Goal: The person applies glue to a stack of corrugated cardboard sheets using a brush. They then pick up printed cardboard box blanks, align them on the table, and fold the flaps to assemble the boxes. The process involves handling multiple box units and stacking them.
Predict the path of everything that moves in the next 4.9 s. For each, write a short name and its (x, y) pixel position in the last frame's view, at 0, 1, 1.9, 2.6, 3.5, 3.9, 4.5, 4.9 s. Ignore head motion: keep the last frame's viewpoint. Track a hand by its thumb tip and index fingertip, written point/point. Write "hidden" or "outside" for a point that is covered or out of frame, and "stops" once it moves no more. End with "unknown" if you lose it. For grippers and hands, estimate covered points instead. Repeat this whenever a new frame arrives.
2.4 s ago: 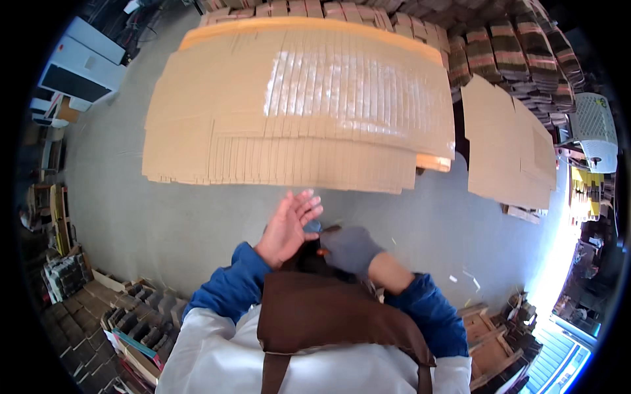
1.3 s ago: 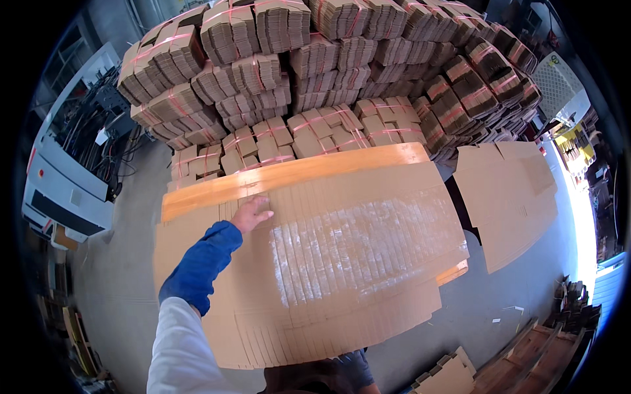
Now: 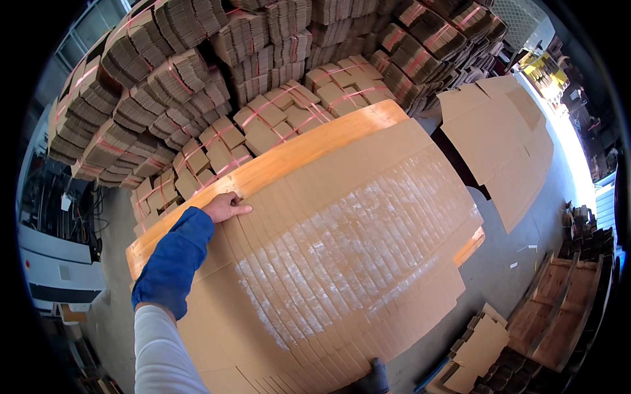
fanned stack of glued cardboard sheets: (311, 271) (315, 262) (317, 258) (319, 260) (344, 254) (339, 250) stops
left hand: (250, 210)/(238, 204) (258, 199)/(248, 198) (256, 199)/(248, 198) (256, 201)/(249, 194) (247, 193)/(242, 195) (238, 189)/(230, 183) (248, 196)/(242, 196) (245, 196)/(240, 197)
right hand: (366, 366)/(368, 359) (367, 365)/(373, 356) (367, 360)/(359, 354) (368, 363)/(354, 357) (404, 345)/(389, 330) (400, 338)/(395, 324) (405, 340)/(401, 324) (403, 342)/(400, 326)

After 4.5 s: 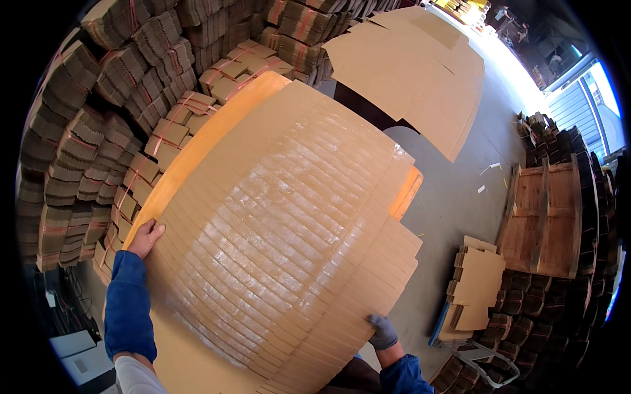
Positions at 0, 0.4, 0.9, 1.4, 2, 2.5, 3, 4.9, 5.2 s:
fanned stack of glued cardboard sheets: (266, 246) (266, 246) (262, 251) (252, 262) (248, 277) (226, 285) (215, 303) (231, 344) (204, 358)
left hand: (162, 227)/(161, 228) (160, 228)/(160, 229) (152, 243)/(150, 240) (142, 268)/(141, 265) (138, 298)/(139, 298) (132, 332)/(139, 335) (139, 366)/(149, 370) outside outside
right hand: (371, 317)/(364, 300) (372, 319)/(364, 302) (369, 312)/(361, 298) (355, 299)/(347, 286) (329, 273)/(320, 261) (261, 231)/(256, 225) (191, 225)/(192, 224) (174, 306)/(147, 278) (335, 360)/(311, 345)

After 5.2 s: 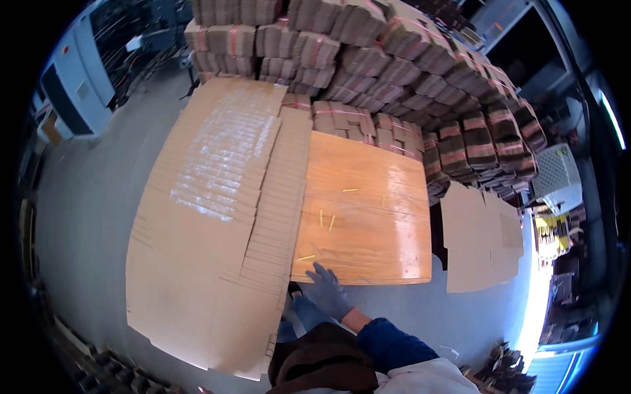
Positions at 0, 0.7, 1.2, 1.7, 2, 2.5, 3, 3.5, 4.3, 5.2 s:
left hand: (201, 382)/(190, 379) (309, 313)/(310, 319) (313, 339)/(315, 340) outside/(314, 391) outside unknown
right hand: (302, 289)/(304, 271) (414, 293)/(413, 292) (384, 299)/(386, 303) (294, 378)/(299, 378) outside outside outside outside outside outside

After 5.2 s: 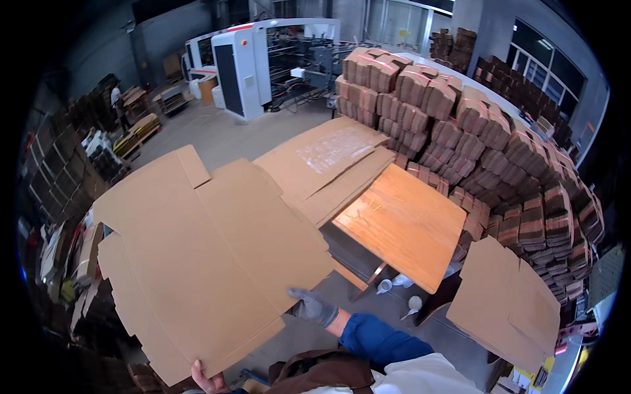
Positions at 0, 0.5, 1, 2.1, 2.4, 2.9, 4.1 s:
yellow printed box blank with brown back: (207, 256) (338, 226) (400, 207) (441, 183) stops
left hand: (194, 362)/(192, 350) (285, 296)/(288, 284) (359, 242)/(367, 241) (413, 184)/(415, 184) (409, 176)/(411, 177) (409, 180)/(409, 184) (402, 175)/(403, 185)
right hand: (289, 290)/(279, 282) (396, 276)/(388, 268) (444, 269)/(439, 262) (462, 218)/(460, 217) (456, 207)/(453, 205) (449, 204)/(443, 207) (461, 220)/(460, 219)

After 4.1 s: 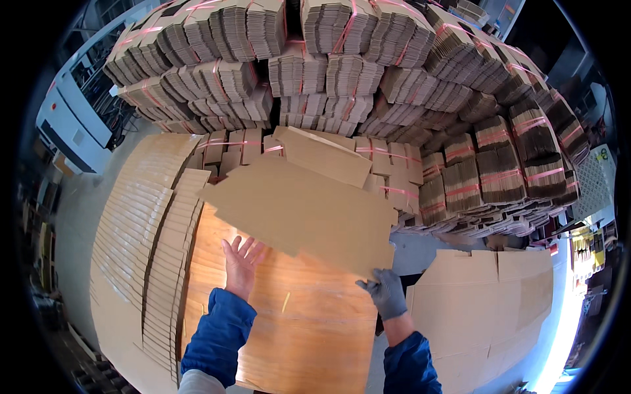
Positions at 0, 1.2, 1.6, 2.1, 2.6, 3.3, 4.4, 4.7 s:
yellow printed box blank with brown back: (306, 207) (268, 290) (239, 343) (183, 349) outside (392, 364) (238, 324) (233, 315)
left hand: (222, 240)/(242, 236) (206, 346)/(201, 328) (158, 362)/(156, 346) unknown
right hand: (377, 269)/(376, 269) (353, 370)/(344, 363) (354, 359)/(345, 351) (323, 354)/(312, 345) unknown

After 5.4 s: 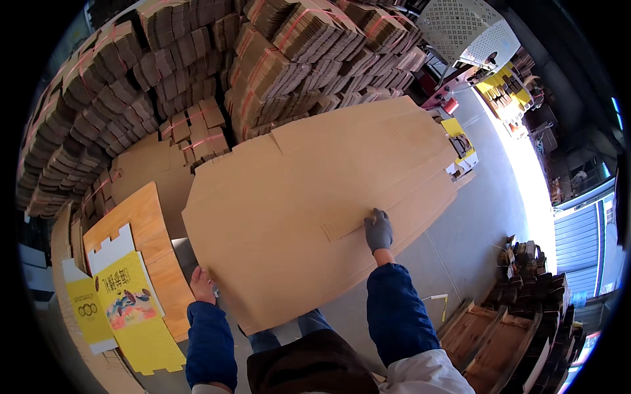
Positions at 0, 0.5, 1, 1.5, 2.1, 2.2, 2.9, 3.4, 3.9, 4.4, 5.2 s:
yellow printed box blank with brown back: (291, 227) (283, 221) (280, 221) (343, 87) (179, 244) (197, 252) (185, 262) (175, 272) (173, 271) (181, 278) (184, 278)
left hand: (203, 269)/(201, 266) (198, 274)/(197, 273) (207, 312)/(189, 301) (191, 346)/(176, 328) (179, 328)/(180, 314) (171, 331)/(173, 316) (188, 321)/(186, 322) (186, 333)/(183, 331) (180, 330)/(177, 327) (183, 331)/(172, 322) (183, 331)/(169, 319)
right hand: (368, 218)/(377, 209) (374, 207)/(371, 204) (374, 203)/(366, 198) (553, 79)/(566, 33) (176, 303)/(153, 288) (178, 305)/(165, 295) (152, 228)/(144, 216) (144, 234)/(147, 231) (146, 233)/(147, 230) (146, 229)/(147, 226) (145, 227)/(146, 224)

